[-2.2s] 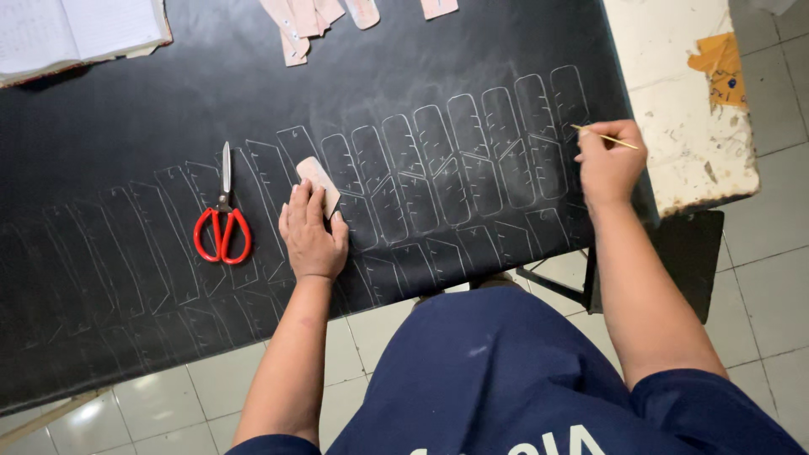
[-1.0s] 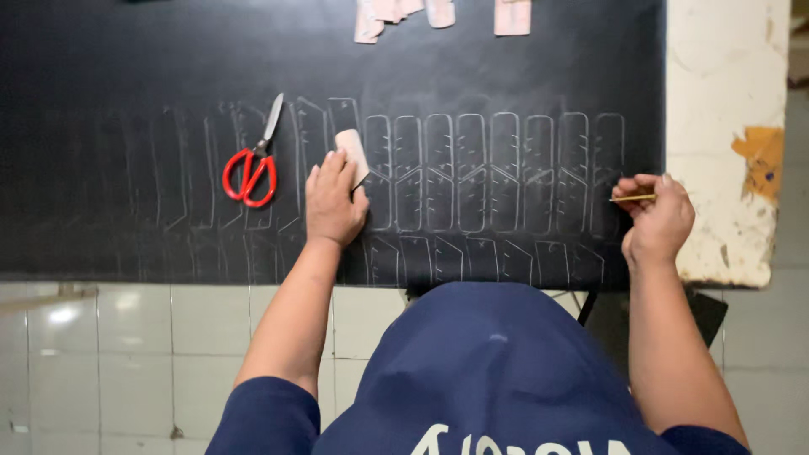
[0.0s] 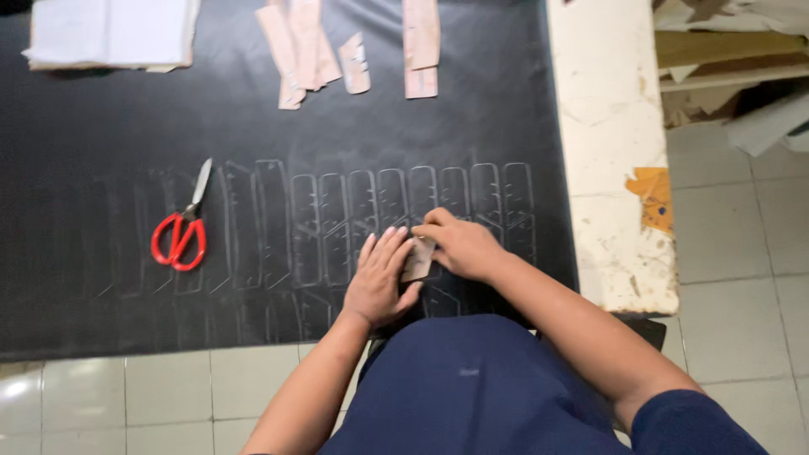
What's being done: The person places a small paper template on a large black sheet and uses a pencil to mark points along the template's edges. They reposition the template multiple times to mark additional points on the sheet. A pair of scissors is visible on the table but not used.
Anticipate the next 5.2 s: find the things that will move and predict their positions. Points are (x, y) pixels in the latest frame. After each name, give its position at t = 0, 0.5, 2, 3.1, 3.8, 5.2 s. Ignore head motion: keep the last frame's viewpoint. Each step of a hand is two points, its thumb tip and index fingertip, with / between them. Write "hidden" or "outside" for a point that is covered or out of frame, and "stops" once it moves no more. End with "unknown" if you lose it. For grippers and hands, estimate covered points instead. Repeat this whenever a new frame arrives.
small notched paper template: (418, 258) (435, 252) (529, 132) hidden (527, 124) (527, 124)
thin yellow pencil: hidden hidden (552, 158) (488, 102) (479, 122) (479, 122)
large black sheet: (291, 177) (291, 177) (291, 177) (291, 177) (291, 177) (264, 219)
left hand: (416, 284)/(410, 239) (421, 282)/(411, 233) (511, 187)/(520, 145) (404, 297)/(394, 265) (120, 305)/(76, 335) (99, 346)/(114, 361)
right hand: (432, 251)/(416, 227) (460, 246)/(463, 236) (540, 156)/(546, 143) (484, 117)/(485, 82) (396, 274)/(402, 257) (351, 321)/(350, 336)

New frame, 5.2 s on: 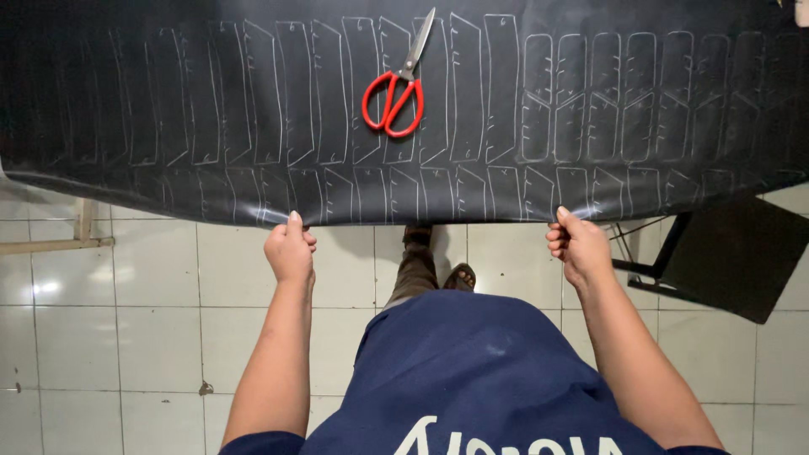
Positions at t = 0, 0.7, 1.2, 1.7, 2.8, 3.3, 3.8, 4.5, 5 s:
large black sheet: (404, 114) (410, 97) (398, 96) (377, 93) (401, 61) stops
red-handled scissors: (402, 80) (402, 80) (402, 80) (402, 80) outside outside outside stops
left hand: (293, 213)/(305, 231) (292, 205)/(305, 223) (285, 205)/(299, 224) (290, 205)/(304, 220) (335, 20)/outside outside outside outside outside
right hand: (561, 208)/(554, 224) (556, 207)/(549, 223) (672, 77)/(670, 75) (704, 3)/outside outside outside outside outside outside

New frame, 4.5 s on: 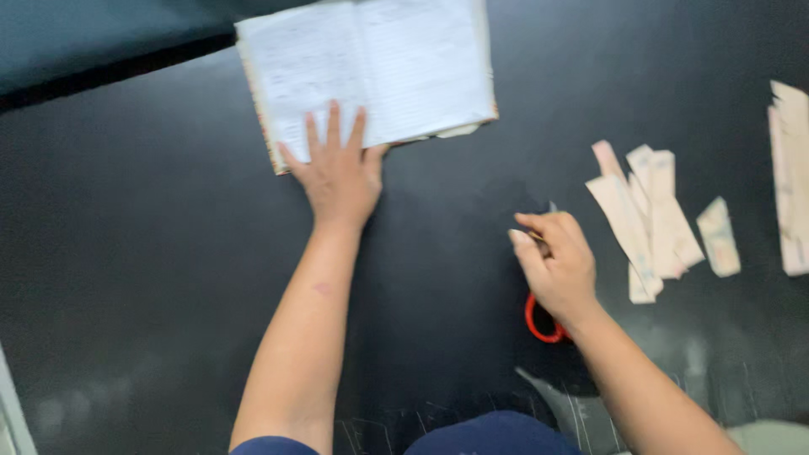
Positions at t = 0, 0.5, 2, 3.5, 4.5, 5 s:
thin yellow pencil: (536, 238) (709, 277) (695, 281) (390, 429) outside outside
open notebook: (367, 76) (381, 93) (378, 117) (378, 117) hidden hidden
long paper template with holes: (626, 236) (620, 230) (624, 226) (415, 343) (158, 367) (96, 376)
left hand: (383, 147)/(360, 112) (390, 203)/(361, 149) (419, 288)/(395, 249) (204, 403)/(187, 370) outside/(56, 432) (58, 440)/(49, 418)
right hand: (515, 235)/(522, 219) (633, 277)/(677, 267) (629, 273)/(654, 258) (412, 358)/(422, 338) (161, 442)/(156, 401) (101, 444)/(87, 408)

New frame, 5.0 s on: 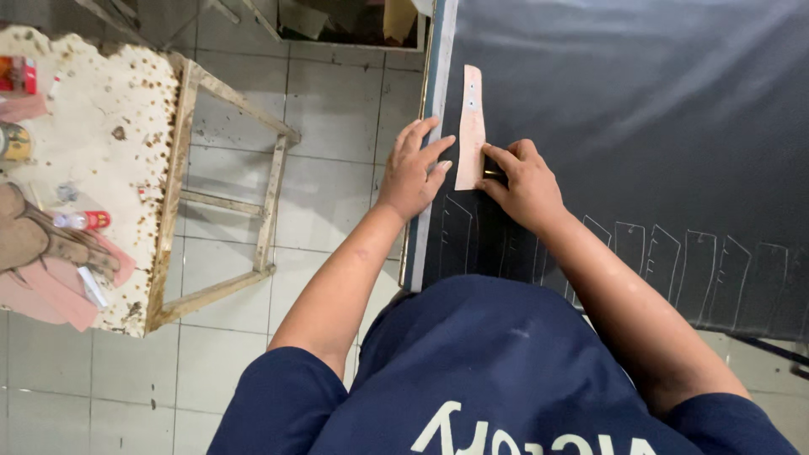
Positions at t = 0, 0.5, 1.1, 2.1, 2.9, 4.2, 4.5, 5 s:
thin yellow pencil: (493, 172) (499, 175) (499, 174) hidden hidden (467, 196) (467, 153) (484, 94)
left hand: (445, 166)/(451, 141) (454, 175)/(458, 149) (456, 173)/(463, 149) (484, 184)/(470, 159) (472, 179)/(471, 169) (452, 146)/(471, 147) (447, 145)/(469, 142) (464, 167)/(465, 149)
right hand: (481, 184)/(486, 145) (481, 189)/(486, 152) (480, 187)/(485, 148) (458, 132)/(465, 132) (476, 54)/(478, 52) (460, 198)/(462, 193) (464, 156)/(465, 149) (491, 94)/(492, 91)

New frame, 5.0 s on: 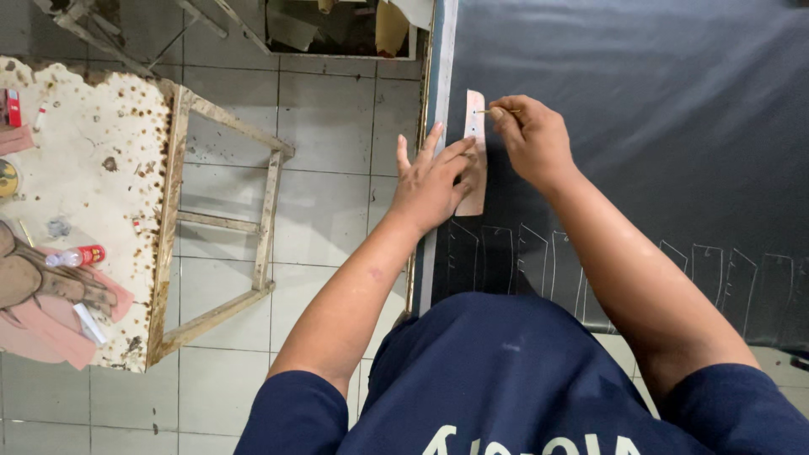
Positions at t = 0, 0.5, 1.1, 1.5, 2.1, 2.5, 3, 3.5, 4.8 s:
thin yellow pencil: (488, 111) (483, 128) (632, 233) (721, 296) outside (737, 452) (663, 340) hidden (524, 253)
long paper template with holes: (473, 153) (472, 154) (445, 152) (432, 167) (501, 217) (486, 215) (485, 212) (472, 187) (472, 187)
white sheet of paper: hidden hidden hidden hidden outside outside (747, 317) (639, 223) (493, 177)
left hand: (469, 185)/(470, 166) (467, 188)/(468, 168) (449, 197)/(419, 155) (419, 207)/(403, 184) (456, 202)/(463, 197) (458, 200)/(465, 196) (483, 216)/(498, 195) (543, 242)/(553, 237) (463, 190)/(475, 187)
right hand: (495, 112)/(495, 108) (489, 128)/(490, 122) (528, 199)/(514, 189) (707, 290)/(710, 271) outside outside/(807, 451) (713, 319)/(712, 313) (606, 251)/(598, 248) (498, 269)/(499, 260)

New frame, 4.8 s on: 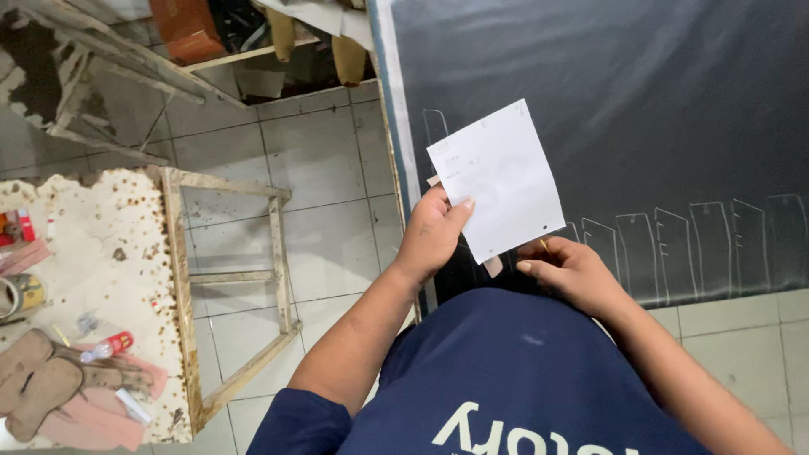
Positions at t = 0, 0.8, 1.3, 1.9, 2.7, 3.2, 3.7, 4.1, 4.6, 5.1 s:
thin yellow pencil: (544, 244) (495, 239) (495, 231) (499, 215) (505, 195) (498, 199) (489, 206) (482, 212) (530, 173) (511, 191)
long paper template with holes: (490, 263) (485, 254) (469, 220) (489, 261) (472, 208) (473, 210) (471, 210) (464, 211) (494, 172) (480, 167)
white sheet of paper: (496, 181) (456, 185) (399, 192) (470, 201) (137, 290) (131, 268) (124, 270) (138, 267) stops
left hand: (470, 200)/(480, 193) (435, 204)/(442, 192) (383, 208)/(388, 200) (453, 228)/(449, 204) (150, 311)/(129, 307) (164, 301)/(119, 310) (202, 281)/(157, 287) (342, 229)/(322, 211) (453, 208)/(451, 186) (477, 211)/(467, 164)
right hand: (522, 265)/(521, 256) (491, 251)/(487, 237) (480, 247)/(484, 211) (491, 214)/(490, 208) (486, 209)/(487, 198) (481, 220)/(488, 198) (467, 232)/(487, 195) (461, 228)/(480, 196) (526, 188)/(522, 157) (503, 215)/(503, 183)

